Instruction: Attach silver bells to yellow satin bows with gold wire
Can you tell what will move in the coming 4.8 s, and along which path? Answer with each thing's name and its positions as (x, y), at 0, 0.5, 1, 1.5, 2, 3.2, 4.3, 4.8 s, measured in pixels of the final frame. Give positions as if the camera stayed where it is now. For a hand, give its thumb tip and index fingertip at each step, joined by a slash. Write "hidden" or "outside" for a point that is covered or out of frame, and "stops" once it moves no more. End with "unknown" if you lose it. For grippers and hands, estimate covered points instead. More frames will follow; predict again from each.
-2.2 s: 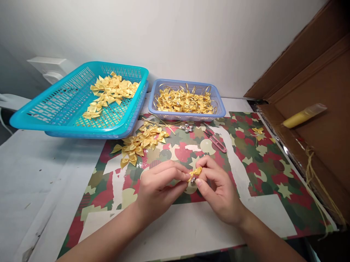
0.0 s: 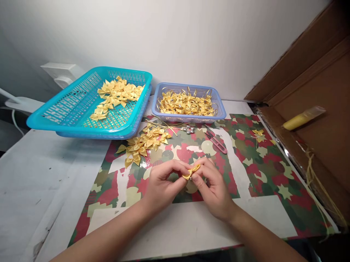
right hand: (194, 173)/(193, 186) (195, 172)/(198, 187) (191, 170)/(190, 179) (191, 172)/(187, 175) (188, 173)/(188, 178) (190, 175)/(189, 178) stops

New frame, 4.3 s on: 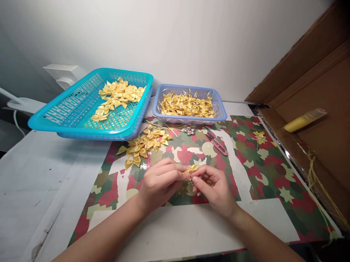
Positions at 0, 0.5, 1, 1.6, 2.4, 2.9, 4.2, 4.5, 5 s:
yellow satin bow with silver bell and thread: (191, 170) (191, 170) (191, 170) (193, 171) (192, 171) (194, 179) (186, 165) (180, 159) (181, 162)
left hand: (187, 175)/(188, 182) (188, 176)/(188, 182) (187, 177)/(188, 182) (190, 178)/(189, 184) (187, 175)/(188, 181) (190, 178)/(190, 187) (186, 166)/(182, 162) (180, 158)/(172, 160) (182, 158)/(170, 161)
right hand: (192, 178)/(192, 181) (193, 178)/(192, 181) (193, 178)/(192, 181) (192, 176)/(193, 181) (190, 181)/(195, 170) (194, 175)/(190, 174) (204, 112)/(209, 109) (196, 117)/(194, 118) (179, 132)/(182, 136)

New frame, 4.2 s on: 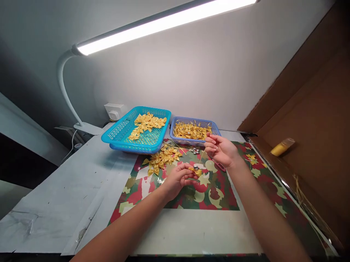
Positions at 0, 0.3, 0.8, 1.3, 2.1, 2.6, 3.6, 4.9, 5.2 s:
yellow satin bow with silver bell and thread: (195, 171) (191, 167) (193, 166) (189, 163) (188, 165) (189, 166) (196, 184) (199, 195) (197, 192)
left hand: (195, 171)/(192, 170) (191, 165)/(185, 168) (192, 166)/(183, 169) (186, 163)/(185, 162) (189, 161)/(182, 161) (188, 161)/(190, 161) (195, 184)/(200, 188) (200, 202)/(198, 197) (203, 196)/(198, 189)
right hand: (207, 136)/(210, 134) (203, 137)/(202, 138) (192, 146)/(193, 150) (201, 142)/(199, 142) (191, 152)/(192, 154) (192, 151)/(192, 154) (201, 139)/(204, 140) (188, 152)/(190, 154) (190, 152)/(189, 152)

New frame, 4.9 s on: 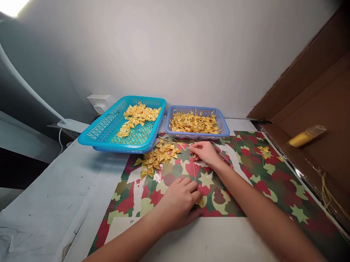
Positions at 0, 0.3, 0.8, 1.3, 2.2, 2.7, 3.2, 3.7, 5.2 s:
short piece of gold wire: hidden hidden hidden (189, 167) (188, 176) (186, 181) (192, 191) (192, 190) (207, 191)
left hand: (202, 208)/(199, 201) (204, 204)/(199, 193) (194, 184)/(194, 181) (177, 166)/(179, 167) (186, 169)/(191, 172) (187, 174)/(193, 184) (194, 179)/(199, 178) (194, 178)/(197, 178) (198, 184)/(201, 184)
right hand: (188, 148)/(189, 151) (189, 148)/(189, 147) (186, 146)/(186, 146) (204, 167)/(203, 173) (195, 189)/(199, 189) (190, 193)/(194, 191) (196, 186)/(197, 178) (195, 183)/(194, 184) (202, 180)/(200, 187)

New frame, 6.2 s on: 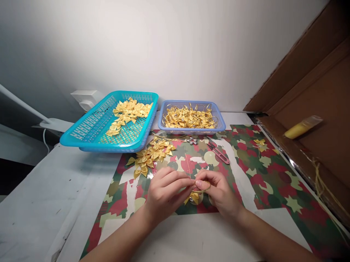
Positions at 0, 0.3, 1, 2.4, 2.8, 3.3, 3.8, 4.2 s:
yellow satin bow with silver bell and thread: (194, 197) (194, 197) (194, 197) (190, 185) (190, 179) (191, 177) (192, 176) (192, 174)
short piece of gold wire: (202, 189) (203, 190) (200, 190) (197, 190) (198, 188) (198, 190) (197, 189) (195, 184)
left hand: (192, 185)/(195, 185) (192, 185)/(194, 185) (192, 181)/(192, 183) (190, 186)/(187, 188) (193, 179)/(187, 180) (194, 182)/(188, 180) (189, 181)/(189, 184) (191, 177)/(192, 183)

